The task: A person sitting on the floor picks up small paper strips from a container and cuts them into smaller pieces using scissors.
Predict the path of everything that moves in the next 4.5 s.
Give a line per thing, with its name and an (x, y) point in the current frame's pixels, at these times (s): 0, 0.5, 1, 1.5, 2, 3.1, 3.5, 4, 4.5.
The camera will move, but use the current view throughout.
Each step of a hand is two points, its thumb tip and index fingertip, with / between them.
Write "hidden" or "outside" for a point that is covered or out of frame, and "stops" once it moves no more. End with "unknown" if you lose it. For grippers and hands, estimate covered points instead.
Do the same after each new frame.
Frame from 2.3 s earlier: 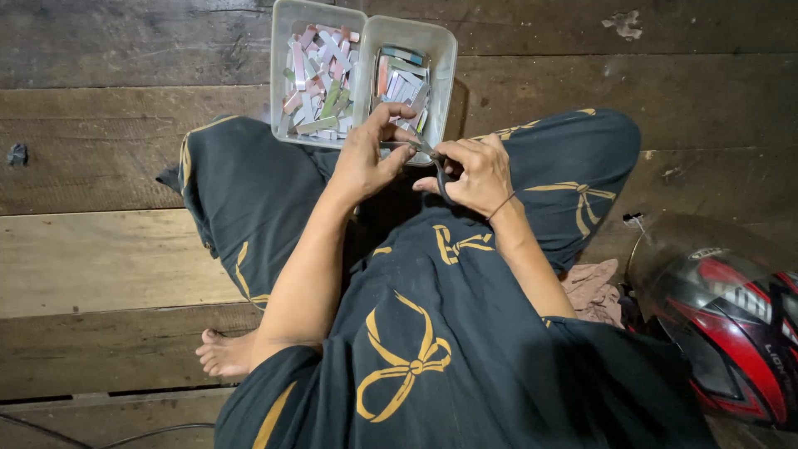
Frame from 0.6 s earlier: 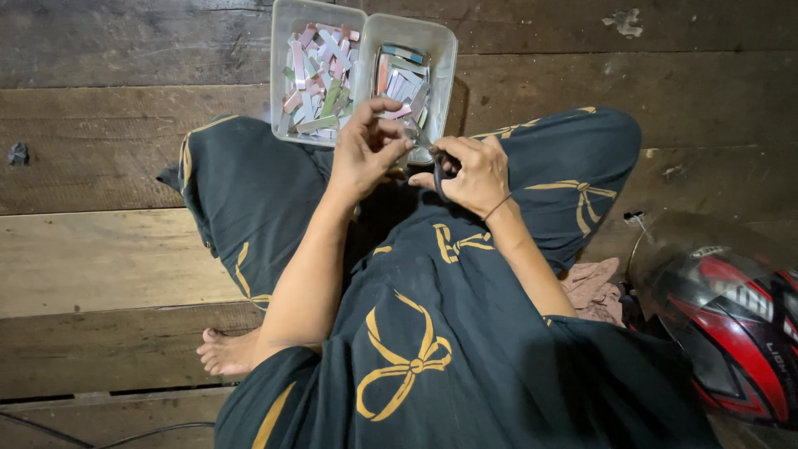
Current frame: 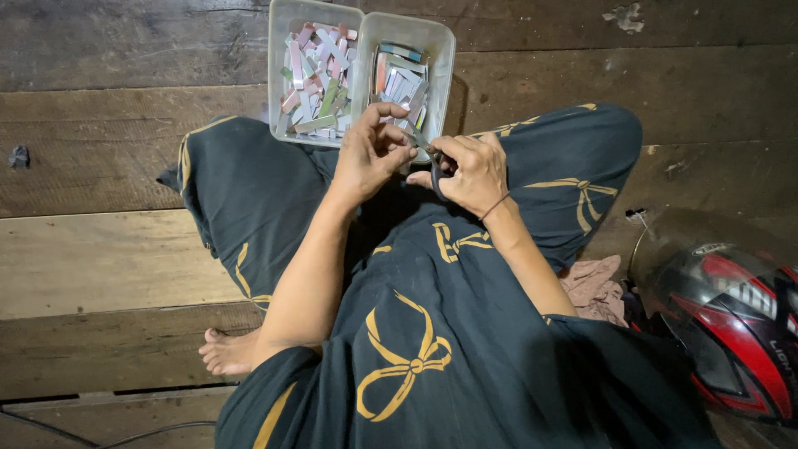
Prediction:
black-handled scissors: (430, 150) (431, 148) (444, 144) (435, 153) (433, 153) (437, 151) (456, 145) (449, 145) (450, 148)
left hand: (415, 152)/(406, 116) (414, 151)/(405, 126) (411, 142)/(407, 119) (409, 146)/(407, 123) (406, 148)/(401, 120) (408, 146)/(397, 120) (368, 96)/(375, 92) (396, 107)/(396, 109) (401, 108)/(400, 108)
right hand: (407, 179)/(432, 153) (422, 167)/(431, 151) (422, 173)/(439, 153) (416, 183)/(437, 156) (414, 184)/(437, 158) (416, 174)/(437, 153) (428, 154)/(446, 134) (424, 159)/(442, 137) (426, 160)/(446, 140)

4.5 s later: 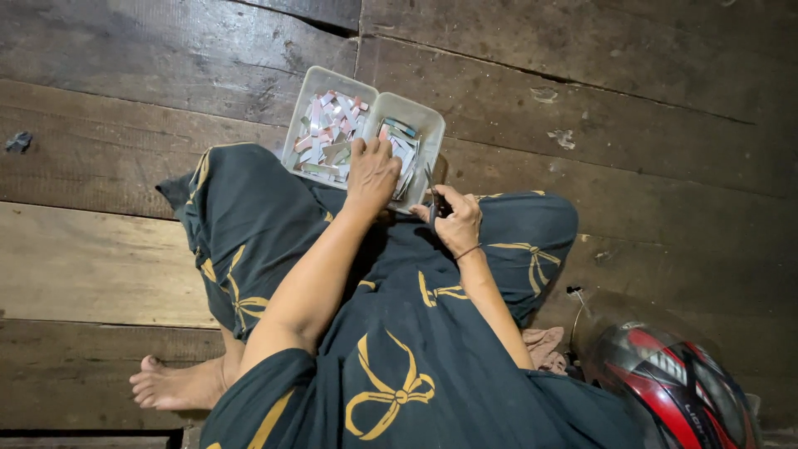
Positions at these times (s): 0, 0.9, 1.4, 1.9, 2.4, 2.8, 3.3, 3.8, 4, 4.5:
black-handled scissors: (433, 200) (423, 211) (417, 210) (418, 210) (417, 210) (416, 207) (415, 206) (429, 216) (421, 214) (417, 216)
small white paper strip: hidden (391, 188) (399, 197) (402, 198) (402, 197) (402, 195) (401, 194) (399, 193) (393, 198) (394, 206)
left hand: (393, 167)/(393, 167) (387, 190)/(391, 178) (404, 199)/(405, 192) (405, 201)/(407, 194) (406, 199)/(408, 192) (406, 199)/(407, 192) (405, 202)/(405, 194) (402, 199)/(406, 179) (399, 205)/(401, 173) (398, 213)/(400, 182)
right hand: (412, 207)/(430, 193) (403, 228)/(416, 208) (394, 231)/(416, 208) (394, 231)/(417, 209) (393, 232)/(415, 209) (393, 230)/(414, 207) (400, 224)/(413, 209) (409, 224)/(421, 211) (400, 237)/(418, 216) (401, 243)/(418, 220)

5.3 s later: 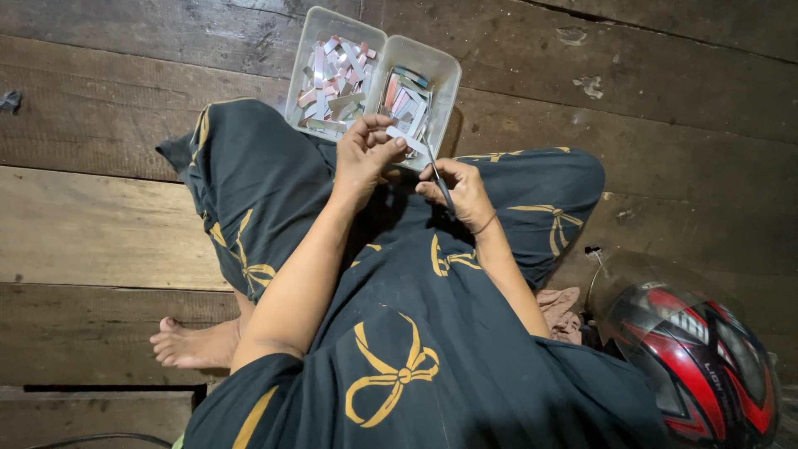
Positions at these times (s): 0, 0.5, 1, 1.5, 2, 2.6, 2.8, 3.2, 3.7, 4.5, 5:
black-handled scissors: (438, 175) (438, 171) (433, 166) (432, 165) (432, 166) (436, 168) (434, 172) (433, 174) (432, 174) (448, 165) (449, 162)
small white paper strip: (408, 140) (406, 141) (410, 145) (413, 151) (415, 155) (408, 156) (405, 160) (404, 163) (404, 163) hidden hidden
left hand: (401, 137)/(388, 123) (402, 141)/(388, 130) (417, 152)/(411, 127) (416, 161)/(410, 138) (416, 160)/(408, 139) (416, 155)/(410, 130) (414, 167)/(413, 137) (415, 171)/(415, 140) (414, 172)/(414, 142) (386, 120)/(390, 108) (396, 119)/(397, 106)
right hand: (414, 184)/(421, 172) (415, 180)/(422, 175) (411, 189)/(431, 170) (410, 191)/(432, 170) (427, 185)/(429, 168) (415, 194)/(435, 171) (414, 198)/(436, 173) (416, 201)/(435, 176) (414, 200)/(435, 175) (424, 179)/(441, 161) (426, 179)/(442, 162)

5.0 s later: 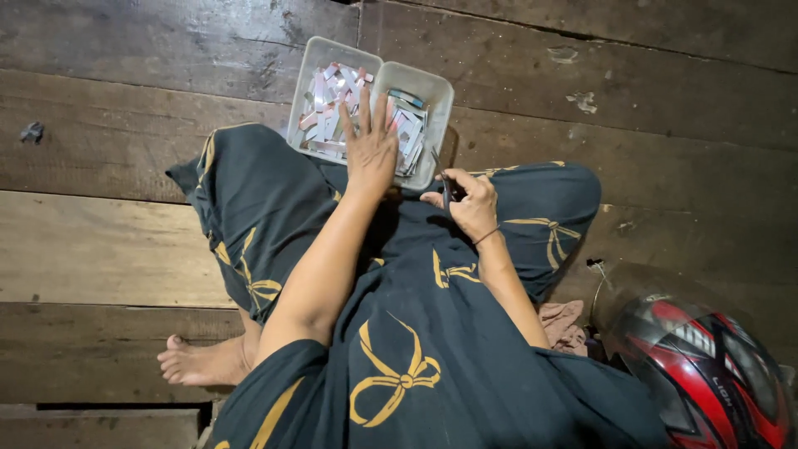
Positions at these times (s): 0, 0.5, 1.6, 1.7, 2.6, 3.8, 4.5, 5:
black-handled scissors: (444, 178) (444, 177) (426, 179) (426, 180) stops
small pale paper strip: hidden hidden (408, 169) (409, 170) (409, 171) (402, 172) (400, 172) (397, 155)
left hand: (392, 138)/(393, 126) (385, 149)/(385, 141) (412, 174)/(415, 163) (413, 177)/(416, 165) (412, 176)/(414, 170) (403, 178)/(413, 142) (401, 180)/(412, 148) (397, 158)/(391, 141)
right hand: (422, 195)/(436, 178) (422, 194)/(437, 178) (407, 201)/(428, 180) (406, 202)/(427, 180) (404, 199)/(425, 183) (410, 210)/(430, 186) (410, 211)/(427, 188) (405, 198)/(414, 185)

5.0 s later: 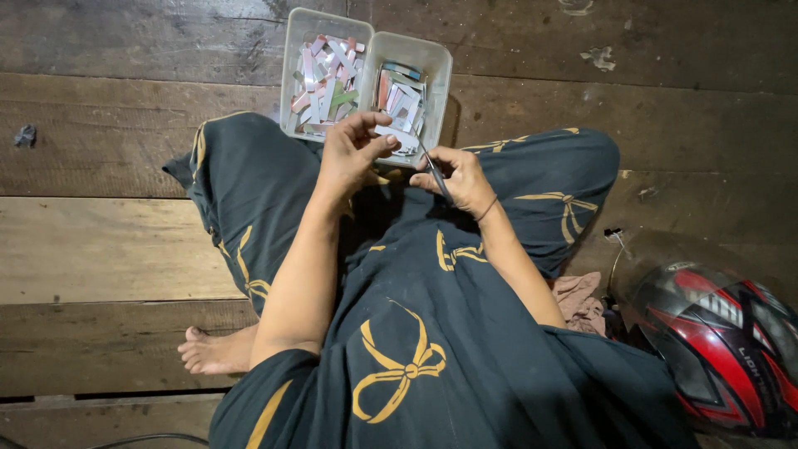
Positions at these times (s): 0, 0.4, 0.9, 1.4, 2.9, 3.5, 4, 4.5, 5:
black-handled scissors: (431, 165) (430, 164) (429, 157) (429, 158) (438, 157) (432, 163) (430, 162) (431, 163) (449, 148)
small pale paper strip: (397, 135) (398, 134) (406, 143) (408, 148) (413, 141) (403, 151) (398, 151) (398, 151) hidden
left hand: (396, 138)/(390, 120) (395, 134)/(392, 119) (406, 151)/(404, 113) (406, 155)/(405, 118) (412, 148)/(417, 130) (405, 155)/(406, 125) (405, 155)/(405, 128) (405, 156)/(404, 129) (354, 113)/(358, 91)
right hand: (408, 179)/(417, 165) (409, 177)/(418, 166) (411, 182)/(431, 160) (408, 186)/(430, 159) (417, 180)/(431, 161) (412, 192)/(433, 163) (413, 190)/(432, 163) (412, 190)/(432, 166) (422, 170)/(448, 150)

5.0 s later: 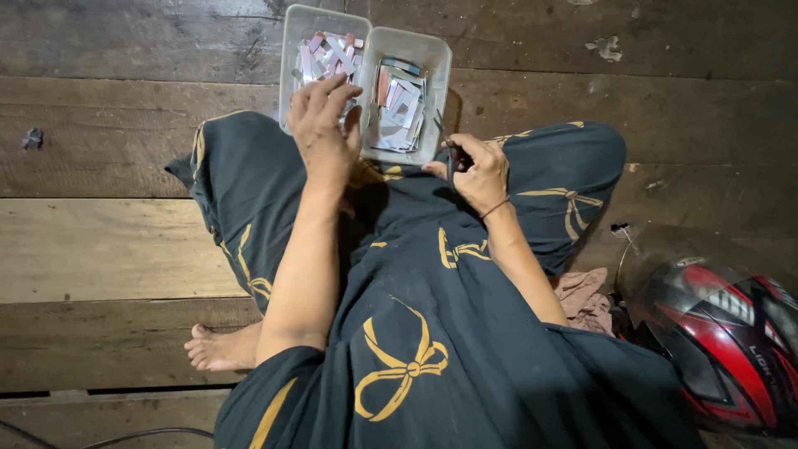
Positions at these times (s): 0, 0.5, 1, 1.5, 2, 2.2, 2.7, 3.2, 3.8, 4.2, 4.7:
black-handled scissors: (449, 145) (450, 141) (450, 141) (446, 144) (444, 145) (442, 145) (443, 144) (442, 144) (432, 152) stops
small gray-green paper strip: hidden hidden hidden (409, 123) (409, 128) (409, 131) (410, 136) (403, 140) (414, 141) stops
left hand: (352, 110)/(356, 89) (412, 118)/(423, 107) (413, 131)/(411, 125) (408, 134)/(412, 111) (402, 136)/(408, 117) (397, 139)/(411, 124) (409, 147)/(405, 95) (402, 143)/(398, 90) (414, 146)/(407, 105) (414, 149)/(409, 107) (414, 150)/(406, 112)
right hand: (422, 168)/(449, 146) (424, 160)/(444, 138) (426, 161)/(444, 140) (422, 167)/(440, 147) (422, 168)/(440, 147) (421, 166)/(438, 147) (422, 165)/(439, 146) (422, 166)/(439, 146) (408, 176)/(433, 150) stops

